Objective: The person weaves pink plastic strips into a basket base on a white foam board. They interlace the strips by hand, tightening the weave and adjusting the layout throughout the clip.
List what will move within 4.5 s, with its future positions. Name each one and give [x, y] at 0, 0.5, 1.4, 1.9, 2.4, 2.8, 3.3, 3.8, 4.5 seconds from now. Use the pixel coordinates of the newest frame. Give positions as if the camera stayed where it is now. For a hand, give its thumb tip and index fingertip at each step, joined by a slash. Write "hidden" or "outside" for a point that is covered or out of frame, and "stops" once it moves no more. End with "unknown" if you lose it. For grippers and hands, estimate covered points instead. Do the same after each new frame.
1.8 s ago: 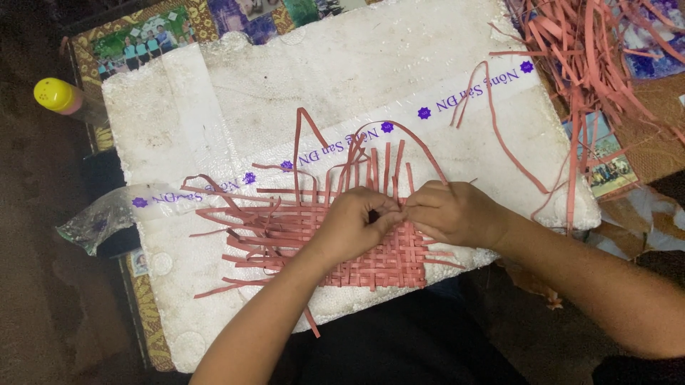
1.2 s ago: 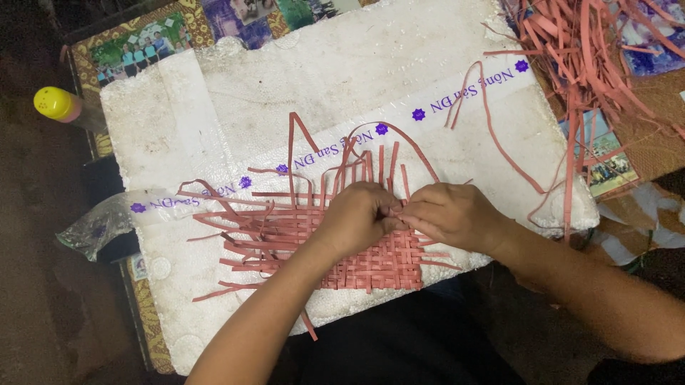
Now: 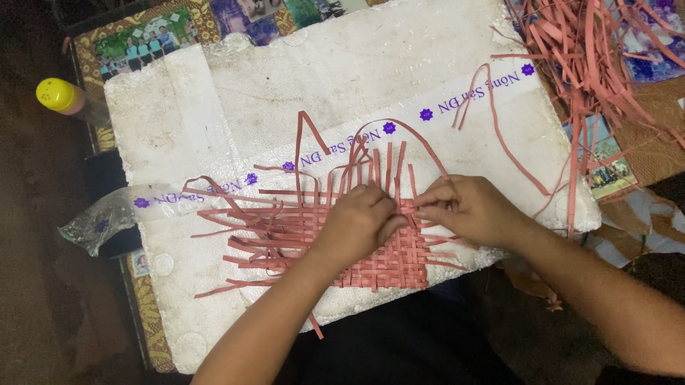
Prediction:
left hand: [403, 220]/[395, 212] [400, 215]/[391, 214] [404, 215]/[392, 208] [400, 221]/[400, 216] [399, 227]/[405, 218] [396, 228]/[406, 223] [402, 233]/[401, 229] [406, 237]/[405, 222] [397, 235]/[398, 228]
right hand: [420, 216]/[414, 205] [417, 220]/[414, 213] [412, 222]/[413, 217] [408, 220]/[411, 219] [427, 234]/[409, 220] [436, 236]/[414, 229] [439, 218]/[430, 202] [410, 182]/[410, 177] [410, 207]/[410, 204]

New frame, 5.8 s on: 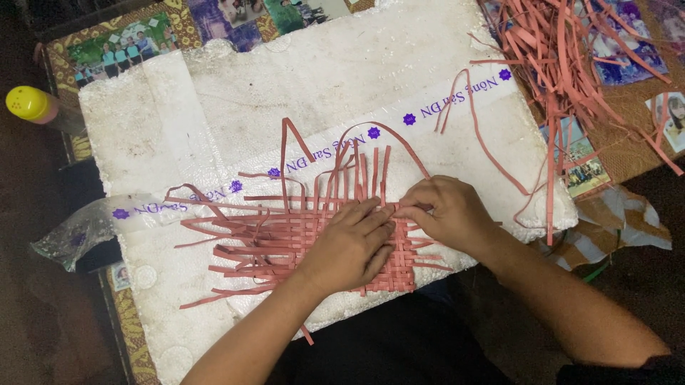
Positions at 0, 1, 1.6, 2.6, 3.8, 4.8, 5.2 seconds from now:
left hand: [391, 250]/[393, 232] [394, 249]/[398, 240] [392, 251]/[392, 245] [393, 252]/[394, 246] [395, 253]/[393, 246] [416, 266]/[400, 220] [422, 269]/[393, 229]
right hand: [398, 210]/[403, 206] [409, 212]/[405, 204] [404, 214]/[401, 210] [415, 213]/[401, 207] [421, 221]/[402, 209] [442, 220]/[442, 210] [427, 221]/[424, 221]

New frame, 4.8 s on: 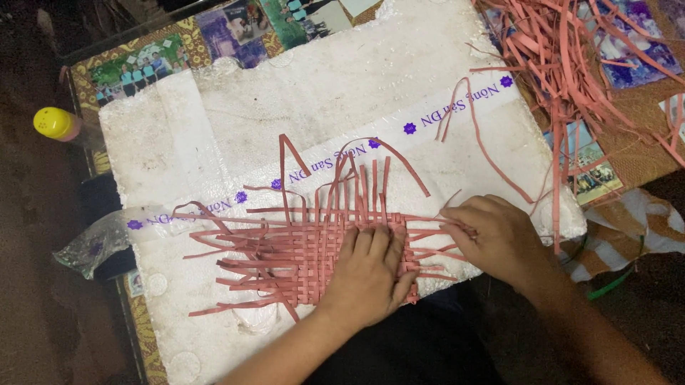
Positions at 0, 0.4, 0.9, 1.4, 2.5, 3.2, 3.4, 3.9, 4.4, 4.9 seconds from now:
pink woven basket base: [345, 260] [340, 260] [345, 256] [344, 253] [348, 250] [355, 248] [354, 249] [355, 247] [356, 249] [354, 252]
left hand: [417, 273]/[402, 227] [424, 276]/[394, 236] [427, 285]/[398, 245] [425, 284]/[400, 249] [429, 284]/[409, 243] [436, 283]/[413, 243] [437, 283]/[414, 244] [438, 282]/[416, 243] [438, 284]/[416, 245] [402, 280]/[393, 246]
right hand: [443, 226]/[443, 216] [426, 228]/[423, 228] [415, 218]/[412, 211] [457, 237]/[461, 228] [425, 225]/[429, 236] [424, 222]/[438, 234] [417, 221]/[439, 231] [426, 231]/[436, 227] [421, 223]/[439, 233] [422, 233]/[426, 232]

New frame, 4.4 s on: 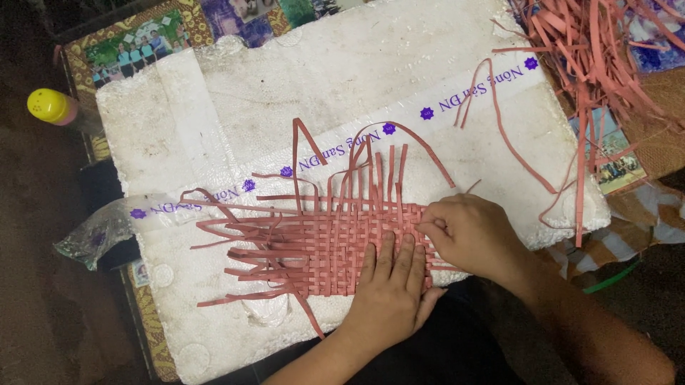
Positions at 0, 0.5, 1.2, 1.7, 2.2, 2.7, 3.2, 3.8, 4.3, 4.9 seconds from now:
left hand: [443, 289]/[422, 248] [407, 285]/[398, 250] [372, 230]/[369, 232] [367, 229]/[369, 230] [359, 224]/[358, 224] [363, 234]/[366, 233] [351, 226]/[347, 215] [354, 215]/[347, 206] [350, 208]/[354, 209] [359, 208]/[357, 207]
right hand: [427, 224]/[445, 234] [428, 236]/[433, 235] [419, 231]/[417, 227] [430, 242]/[425, 233] [421, 233]/[431, 229] [419, 234]/[428, 227] [416, 225]/[435, 223] [371, 225]/[362, 213] [391, 230]/[396, 238] [396, 233]/[403, 244]

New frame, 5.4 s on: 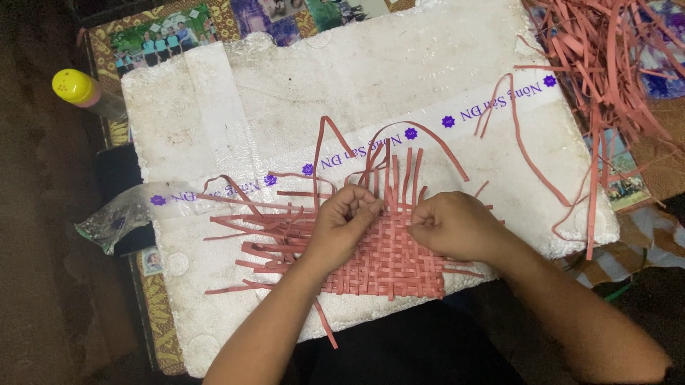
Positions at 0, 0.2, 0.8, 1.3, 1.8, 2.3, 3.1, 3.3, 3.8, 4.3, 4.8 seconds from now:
left hand: [378, 205]/[377, 204] [381, 203]/[378, 203] [380, 203]/[378, 204] [382, 204]/[379, 205] [379, 231]/[385, 225] [372, 230]/[378, 223] [374, 231]/[371, 230] [374, 227]/[375, 222] [379, 223]/[379, 219] [387, 230]/[383, 215] [375, 229]/[375, 229]
right hand: [415, 230]/[418, 240] [416, 230]/[423, 244] [416, 233]/[427, 247] [412, 233]/[418, 245] [399, 234]/[405, 238] [409, 249]/[413, 247] [409, 232]/[407, 229] [423, 210]/[416, 201] [406, 230]/[413, 221] [437, 232]/[439, 221] [438, 234]/[451, 228]

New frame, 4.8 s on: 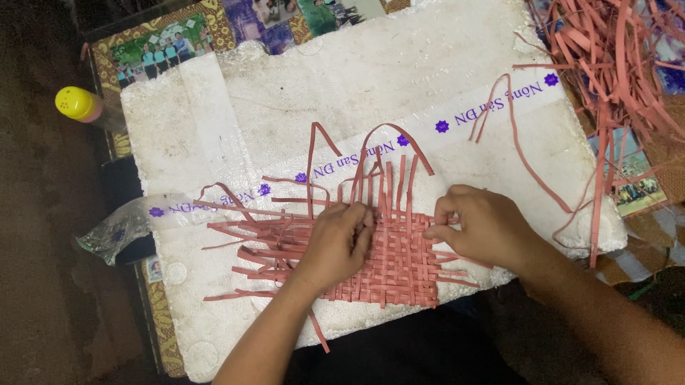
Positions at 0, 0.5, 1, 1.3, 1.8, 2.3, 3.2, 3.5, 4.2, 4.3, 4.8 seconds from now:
left hand: [368, 232]/[367, 233] [370, 225]/[366, 221] [359, 206]/[358, 198] [369, 212]/[368, 206] [349, 245]/[345, 241] [362, 231]/[366, 232] [364, 255]/[369, 224] [367, 256]/[368, 224] [368, 253]/[368, 214] stops
right hand: [433, 235]/[446, 230] [401, 260]/[388, 239] [374, 223]/[358, 215] [379, 215]/[366, 212] [381, 208]/[375, 203] [372, 227]/[364, 230] [382, 229]/[395, 240] [385, 228]/[405, 238] [380, 226]/[390, 242] [380, 229]/[393, 245] [388, 235]/[394, 239]

